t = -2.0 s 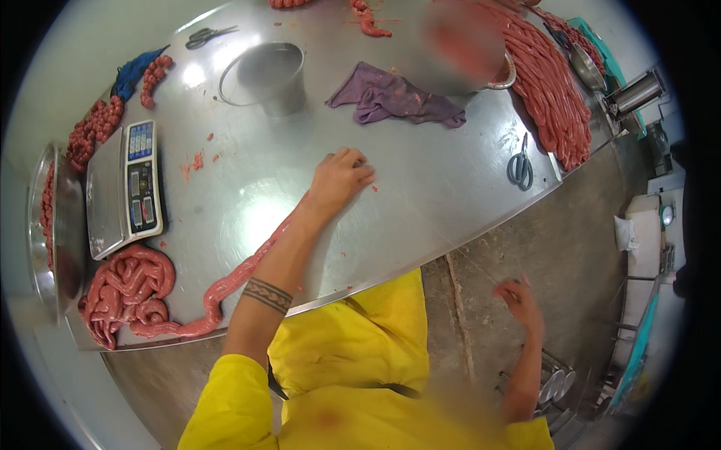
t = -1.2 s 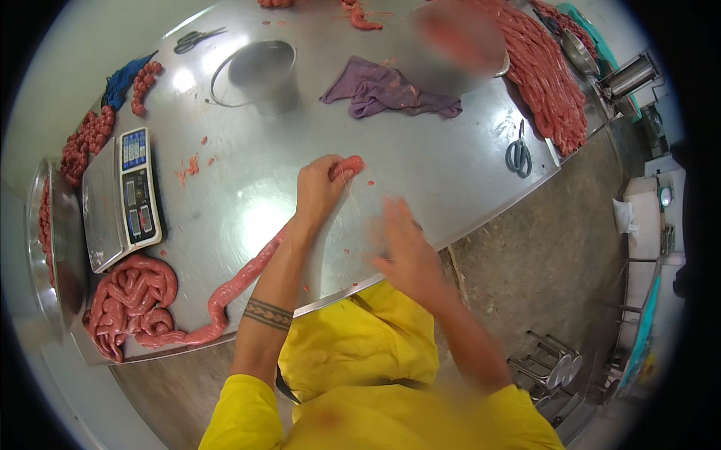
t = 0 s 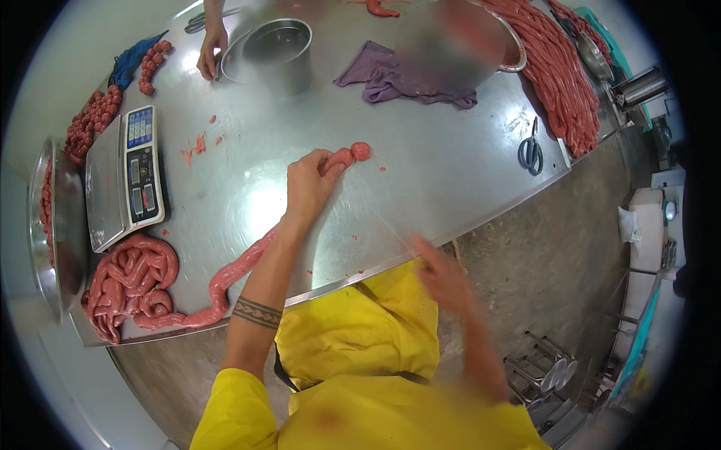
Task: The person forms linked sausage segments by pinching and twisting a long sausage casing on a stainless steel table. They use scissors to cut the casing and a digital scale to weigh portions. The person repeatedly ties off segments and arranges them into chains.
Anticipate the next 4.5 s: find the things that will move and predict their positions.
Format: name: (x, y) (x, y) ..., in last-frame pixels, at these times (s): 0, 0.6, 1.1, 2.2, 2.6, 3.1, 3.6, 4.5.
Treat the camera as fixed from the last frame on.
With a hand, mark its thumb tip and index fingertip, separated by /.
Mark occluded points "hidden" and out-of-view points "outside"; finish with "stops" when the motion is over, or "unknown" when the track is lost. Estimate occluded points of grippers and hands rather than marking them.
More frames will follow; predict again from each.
long pink sausage with tied links: (336, 162) (343, 163) (320, 167) (301, 187) (304, 179) (316, 184) (302, 191) (297, 218)
left hand: (337, 168)/(333, 163) (329, 188)/(341, 164) (316, 175)/(312, 165) (303, 201)/(289, 162) (301, 187)/(296, 182) (314, 207)/(324, 188) (301, 202)/(293, 191) (283, 257)/(276, 234)
right hand: (419, 269)/(424, 237) (525, 194)/(528, 181) (423, 282)/(418, 264) (431, 159)/(435, 139) (434, 290)/(424, 275) (538, 258)/(549, 239) (327, 288)/(318, 238) (482, 251)/(478, 236)

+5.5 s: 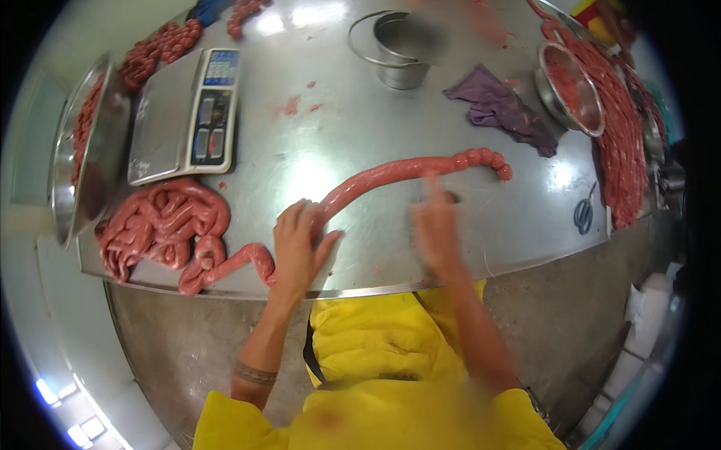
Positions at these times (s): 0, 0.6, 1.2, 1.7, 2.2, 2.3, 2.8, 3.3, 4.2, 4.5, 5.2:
long pink sausage with tied links: (366, 181) (461, 154) (434, 158) (435, 159) (442, 187) (439, 185) (429, 184) (423, 225) (443, 190) (359, 214) (441, 194)
left hand: (333, 234)/(313, 207) (448, 181)/(463, 165) (429, 171)/(433, 130) (431, 167)/(427, 155) (436, 191)/(433, 176) (433, 194)/(425, 182) (425, 195)/(414, 195) (417, 235)/(411, 227) (437, 200)/(427, 199) (432, 196)/(423, 196) (436, 201)/(433, 184)
right hand: (420, 207)/(429, 175) (493, 333)/(507, 316) (523, 207)/(534, 200) (513, 351)/(512, 343) (574, 272)/(578, 259) (550, 237)/(559, 225) (537, 337)/(538, 326) (512, 274)/(530, 251) (574, 285)/(580, 273) (449, 199)/(448, 171) (572, 273)/(576, 261)

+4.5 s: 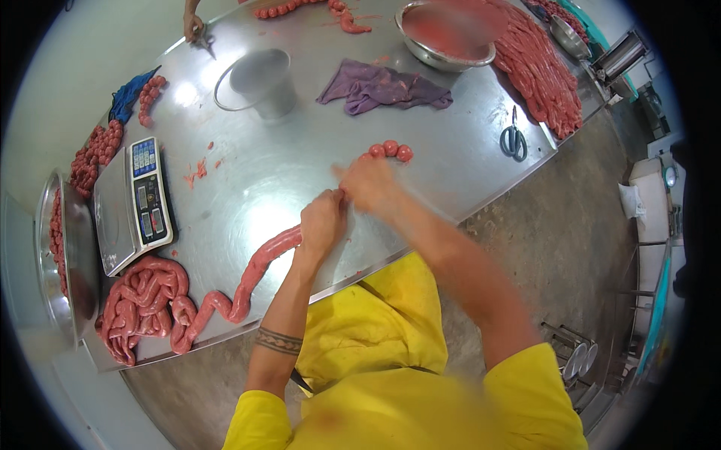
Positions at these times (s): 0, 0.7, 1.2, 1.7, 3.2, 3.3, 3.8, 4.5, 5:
long pink sausage with tied links: (286, 240) (349, 192) (351, 195) (353, 215) (348, 227) (348, 227) (353, 244) (350, 244) (301, 255)
left hand: (343, 199)/(338, 202) (345, 202)/(338, 187) (355, 199)/(332, 180) (359, 184)/(365, 181) (352, 205)/(343, 189) (355, 202)/(353, 192) (359, 216)/(350, 200) (358, 220)/(343, 204) (372, 209)/(370, 195)
right hand: (362, 194)/(352, 170) (531, 205)/(534, 193) (449, 293)/(448, 270) (493, 350)/(490, 351) (504, 329)/(500, 326) (505, 333)/(504, 331) (532, 260)/(538, 238) (539, 301)/(526, 288) (523, 311)/(524, 307)

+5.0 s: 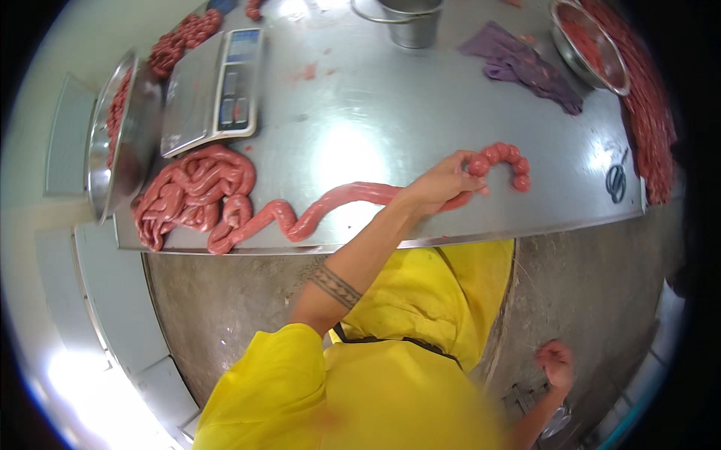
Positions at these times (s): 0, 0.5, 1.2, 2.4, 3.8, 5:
long pink sausage with tied links: (383, 195) (434, 212) (410, 210) (375, 196) (427, 111) (402, 119)
left hand: (483, 179)/(482, 164) (463, 178)/(465, 155) (406, 16)/(400, 16) (317, 233)/(306, 213) (355, 121)/(360, 112) (332, 171)/(320, 161)
right hand: (552, 346)/(555, 344) (573, 342)/(573, 338) (567, 195)/(566, 191) (479, 149)/(481, 123) (550, 142)/(553, 127) (608, 184)/(616, 193)

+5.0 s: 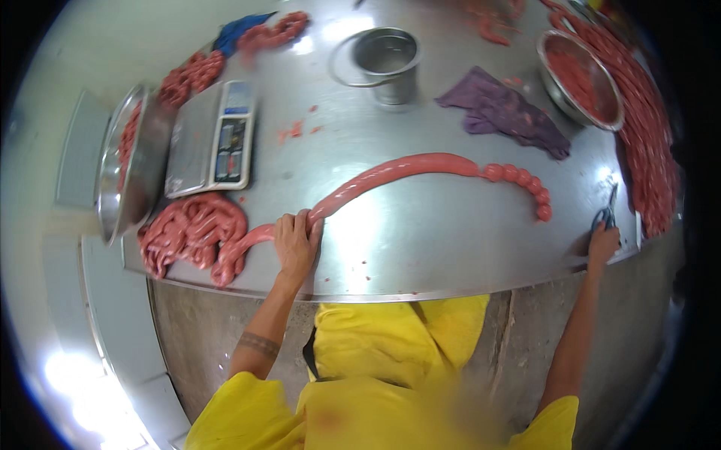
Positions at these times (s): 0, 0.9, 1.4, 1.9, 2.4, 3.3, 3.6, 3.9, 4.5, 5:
long pink sausage with tied links: (389, 171) (405, 168) (407, 172) (403, 171) (407, 173) (443, 175) (437, 176) (434, 175) (426, 180) (470, 178)
large dark-handled scissors: (606, 214) (370, 219) (469, 240) (607, 209) (484, 243) (592, 217) (605, 218) stops
left hand: (317, 224)/(306, 214) (355, 193)/(351, 182) (327, 194)/(326, 180) (356, 206)/(348, 205) (331, 212)/(332, 205) (393, 194)/(372, 176) (382, 205)/(373, 221) (366, 202)/(367, 220) (301, 144)/(326, 163) (510, 111)/(504, 85)
right hand: (602, 222)/(611, 230) (387, 202)/(376, 247) (494, 241)/(468, 256) (603, 215)/(611, 224) (510, 243)/(471, 250) (593, 225)/(601, 238) (573, 200)/(580, 192) (389, 197)/(386, 178) (494, 218)/(508, 191) (495, 215)/(504, 191)

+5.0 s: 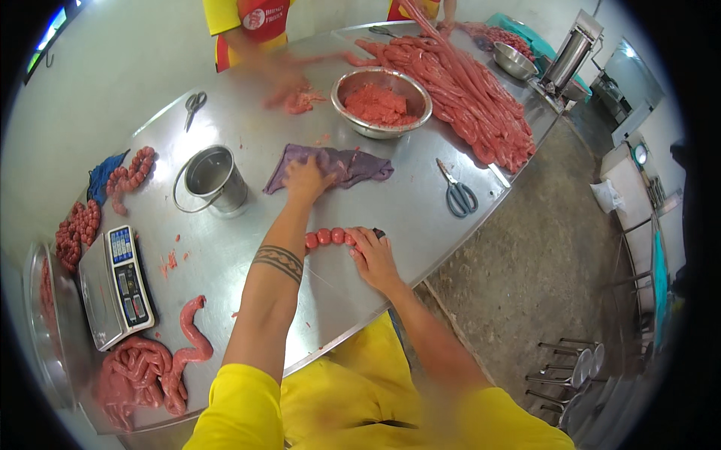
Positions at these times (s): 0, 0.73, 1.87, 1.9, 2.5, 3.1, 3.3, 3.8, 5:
long pink sausage with tied links: (323, 236) (301, 263) (285, 260) (285, 261) (303, 248) (288, 261) (278, 265) (298, 250) (299, 259)
left hand: (329, 166)/(317, 146) (305, 265)/(291, 270) (259, 314)/(245, 315) (259, 317)/(245, 317) (305, 268)/(310, 254) (280, 272)/(272, 244) (275, 269)/(261, 246) (288, 279)/(288, 272) (286, 298)/(288, 293)
right hand: (354, 254)/(350, 231) (345, 225)/(339, 213) (230, 309)/(219, 294) (233, 303)/(224, 288) (463, 277)/(465, 269) (431, 234)/(434, 218) (302, 266)/(296, 247) (495, 378)/(489, 375) (499, 386)/(495, 386)

